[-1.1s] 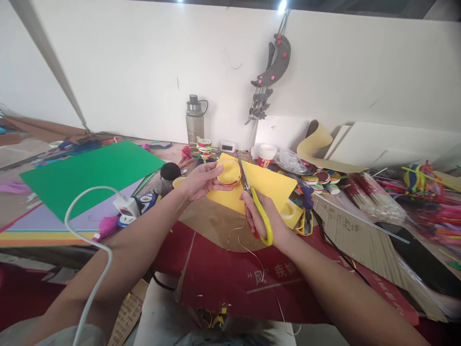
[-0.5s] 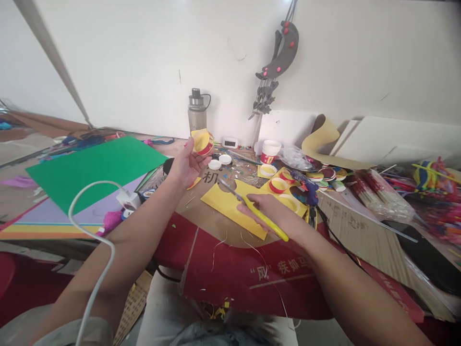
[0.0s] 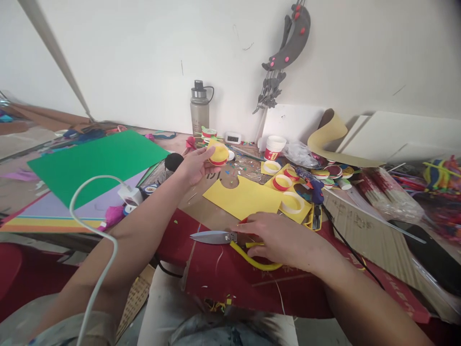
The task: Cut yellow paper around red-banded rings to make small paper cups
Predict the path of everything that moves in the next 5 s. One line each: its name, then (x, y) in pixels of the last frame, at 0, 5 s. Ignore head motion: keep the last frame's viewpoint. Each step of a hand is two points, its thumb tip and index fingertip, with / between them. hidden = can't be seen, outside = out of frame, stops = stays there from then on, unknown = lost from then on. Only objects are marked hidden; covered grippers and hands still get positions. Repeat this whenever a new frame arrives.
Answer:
red-banded ring with yellow paper: (218, 154) (236, 163)
blue hot glue gun: (315, 186) (331, 165)
left hand: (217, 146)/(221, 151) (231, 154)/(240, 155)
right hand: (249, 255)/(231, 235) (315, 177)/(317, 172)

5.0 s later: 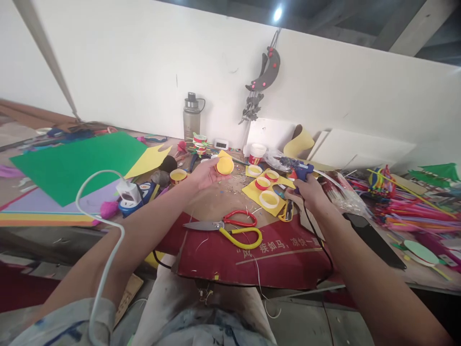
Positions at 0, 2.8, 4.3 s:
blue hot glue gun: (297, 168) (245, 181) (245, 182)
left hand: (220, 158)/(227, 158) (229, 164)/(233, 168) (226, 163)/(231, 165)
right hand: (287, 178)/(289, 174) (245, 190)/(249, 190) (245, 190)/(248, 189)

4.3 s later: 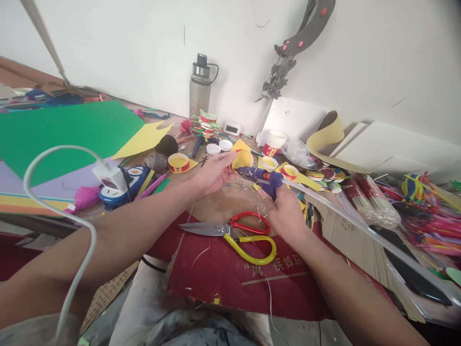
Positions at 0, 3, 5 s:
scissors with yellow and red handles: (233, 234) (233, 234) (263, 171)
red-banded ring with yellow paper: (242, 157) (236, 163) (223, 147)
blue hot glue gun: (264, 179) (346, 217) (346, 217)
left hand: (239, 151)/(245, 154) (235, 152)/(239, 155) (217, 136)/(227, 136)

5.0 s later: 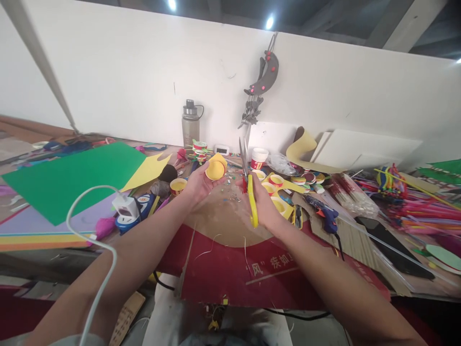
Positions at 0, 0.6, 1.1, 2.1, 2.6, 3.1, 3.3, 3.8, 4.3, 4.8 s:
scissors with yellow and red handles: (249, 185) (247, 197) (248, 193) (248, 193) (247, 194) (248, 193) (248, 193) (248, 195) stops
red-banded ring with yellow paper: (215, 169) (223, 168) (225, 170) (225, 170) (223, 170) (226, 174) (225, 174) (222, 174) (222, 177) (222, 178)
left hand: (210, 161)/(218, 160) (211, 156)/(224, 157) (216, 160)/(228, 163) (216, 160)/(227, 162) (216, 157)/(225, 165) (221, 162)/(227, 167) (221, 162)/(227, 166) (221, 160)/(226, 166) (224, 165)/(228, 168) (224, 164)/(227, 169)
right hand: (235, 191)/(236, 179) (235, 189)/(239, 193) (234, 189)/(240, 195) (234, 191)/(242, 197) (234, 192)/(241, 199) (237, 192)/(241, 197) (236, 193)/(242, 199) (234, 195)/(243, 202) stops

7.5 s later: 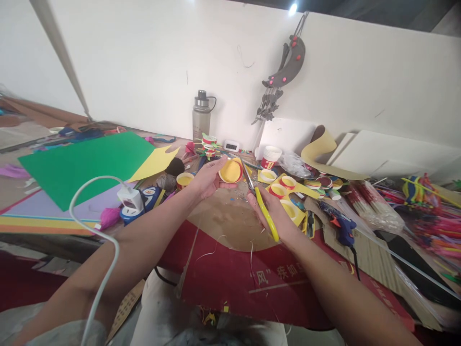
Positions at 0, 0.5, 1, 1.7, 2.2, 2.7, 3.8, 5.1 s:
scissors with yellow and red handles: (257, 196) (258, 197) (257, 196) (256, 198) (255, 200) (265, 189) hidden (259, 195)
red-banded ring with yellow paper: (230, 172) (233, 175) (230, 173) (229, 176) (227, 176) (239, 188) (229, 169) (233, 168)
left hand: (231, 154)/(236, 165) (234, 159)/(239, 168) (234, 156)/(236, 167) (236, 161)/(235, 170) (236, 159)/(231, 170) (250, 179)/(243, 180) (226, 156)/(230, 160) (227, 158)/(232, 160)
right hand: (244, 195)/(251, 202) (245, 194)/(254, 203) (244, 195)/(254, 204) (244, 197)/(250, 205) (241, 197)/(251, 207) (245, 191)/(253, 185) unknown

